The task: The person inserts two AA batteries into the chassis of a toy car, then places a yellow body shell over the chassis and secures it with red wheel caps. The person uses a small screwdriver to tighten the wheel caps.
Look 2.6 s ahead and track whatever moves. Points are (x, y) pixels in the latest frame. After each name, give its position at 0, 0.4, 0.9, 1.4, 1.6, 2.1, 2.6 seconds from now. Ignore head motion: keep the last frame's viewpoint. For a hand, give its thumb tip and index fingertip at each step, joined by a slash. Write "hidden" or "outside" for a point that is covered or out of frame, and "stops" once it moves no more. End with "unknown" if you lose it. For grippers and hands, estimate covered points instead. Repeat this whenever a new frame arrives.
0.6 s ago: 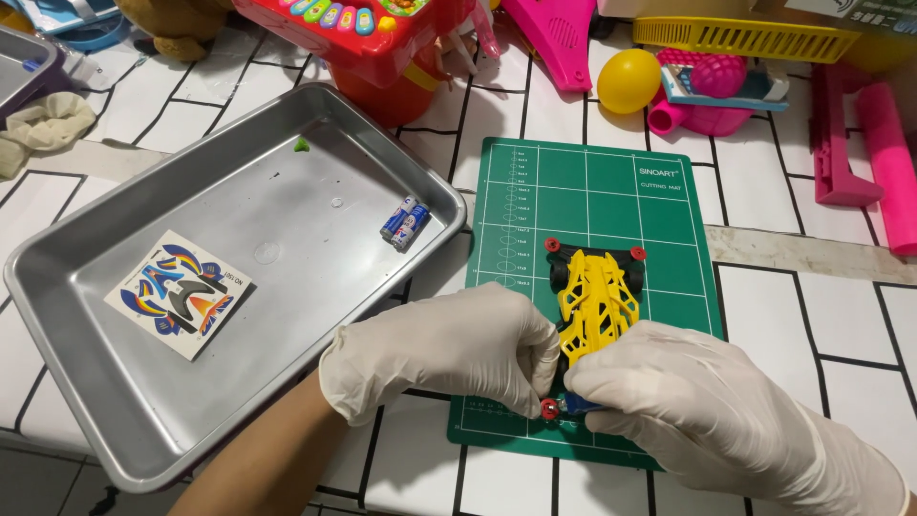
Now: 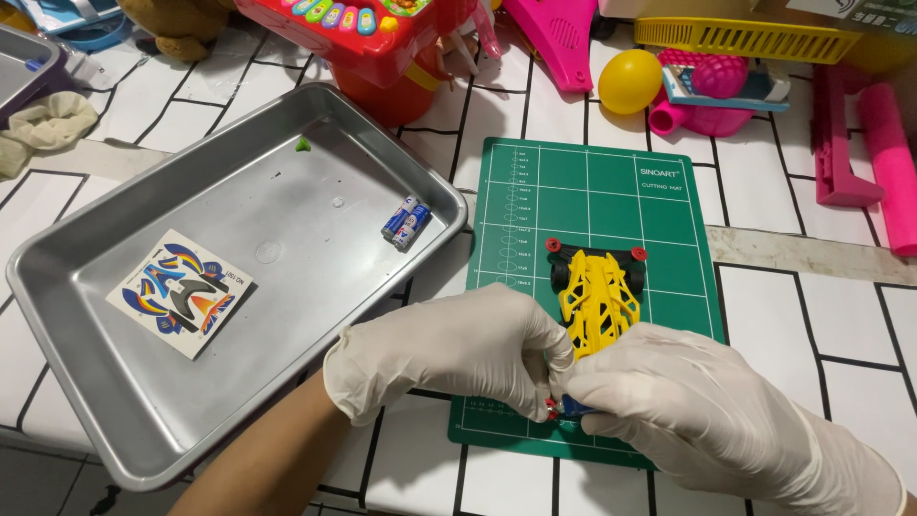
right hand: (592, 417)/(581, 391) (590, 411)/(581, 392) (594, 400)/(582, 398) (609, 404)/(574, 372) (594, 413)/(571, 362) (596, 411)/(570, 381) (582, 424)/(567, 376)

